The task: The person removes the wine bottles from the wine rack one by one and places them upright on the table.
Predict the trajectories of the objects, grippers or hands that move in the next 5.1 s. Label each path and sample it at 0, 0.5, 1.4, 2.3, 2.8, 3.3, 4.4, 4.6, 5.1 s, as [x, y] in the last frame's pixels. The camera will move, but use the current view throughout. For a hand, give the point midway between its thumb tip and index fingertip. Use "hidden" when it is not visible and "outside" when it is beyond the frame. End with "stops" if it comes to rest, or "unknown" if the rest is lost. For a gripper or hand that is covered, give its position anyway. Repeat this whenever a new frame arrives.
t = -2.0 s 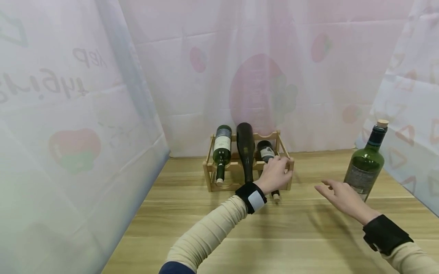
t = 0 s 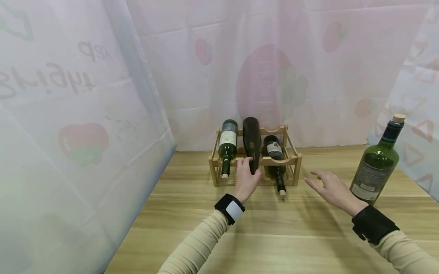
right hand: [302, 175] [302, 174] [298, 170] [287, 163] [281, 163] [280, 162] [269, 156] [264, 153] [258, 150]

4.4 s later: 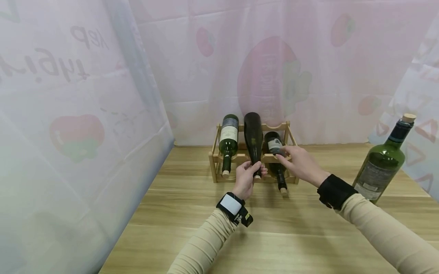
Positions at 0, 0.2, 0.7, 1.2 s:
right hand: [272, 154] [267, 151] [261, 147] [258, 143]

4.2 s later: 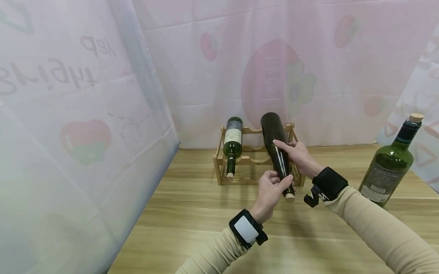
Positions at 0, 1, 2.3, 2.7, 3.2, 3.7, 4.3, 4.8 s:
dark brown tapered wine bottle: [276, 146] [283, 148] [292, 151] [293, 152] [296, 153] [299, 153] [302, 154] [304, 154]
left hand: [281, 174] [291, 177] [301, 182] [303, 182] [307, 183] [310, 184] [313, 186] [315, 186]
right hand: [271, 145] [278, 146] [287, 150] [289, 150] [292, 150] [295, 150] [298, 152] [300, 152]

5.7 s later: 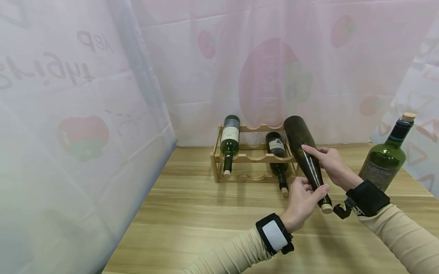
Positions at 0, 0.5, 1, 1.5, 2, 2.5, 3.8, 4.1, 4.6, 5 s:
dark brown tapered wine bottle: [303, 152] [306, 152] [308, 153] [311, 154] [313, 153] [315, 153] [320, 156] stops
left hand: [314, 183] [317, 183] [319, 183] [322, 185] [324, 185] [326, 184] [330, 188] [329, 186] [329, 187] [326, 189]
right hand: [300, 150] [302, 149] [304, 150] [307, 150] [310, 150] [312, 150] [324, 149] [333, 152] [320, 157] [320, 155]

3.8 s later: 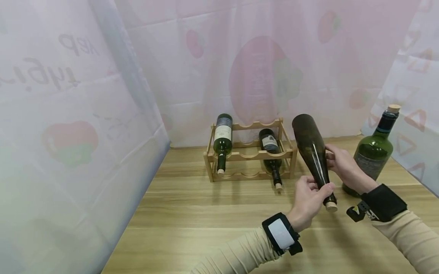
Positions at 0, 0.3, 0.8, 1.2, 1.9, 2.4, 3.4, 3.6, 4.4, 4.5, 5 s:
dark brown tapered wine bottle: [311, 151] [312, 151] [311, 152] [311, 153] [316, 154] stops
left hand: [321, 182] [321, 180] [320, 181] [317, 183] [323, 186] [322, 181] [318, 190] [319, 185] [312, 163] [312, 162] [313, 153]
right hand: [314, 144] [324, 147] [311, 152] [311, 150] [315, 149] [314, 149] [314, 154] [313, 154] [311, 157] stops

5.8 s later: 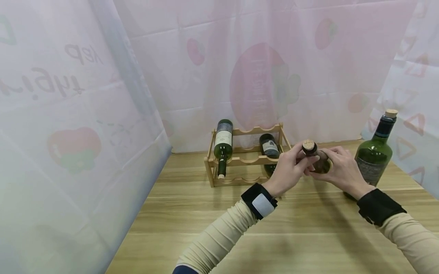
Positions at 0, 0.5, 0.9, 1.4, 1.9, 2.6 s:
dark brown tapered wine bottle: [318, 160] [320, 160] [323, 160] [325, 162] [328, 163] [331, 164]
left hand: [310, 154] [311, 153] [314, 151] [318, 150] [322, 149] [326, 149]
right hand: [309, 163] [311, 166] [312, 166] [315, 168] [317, 169] [320, 169]

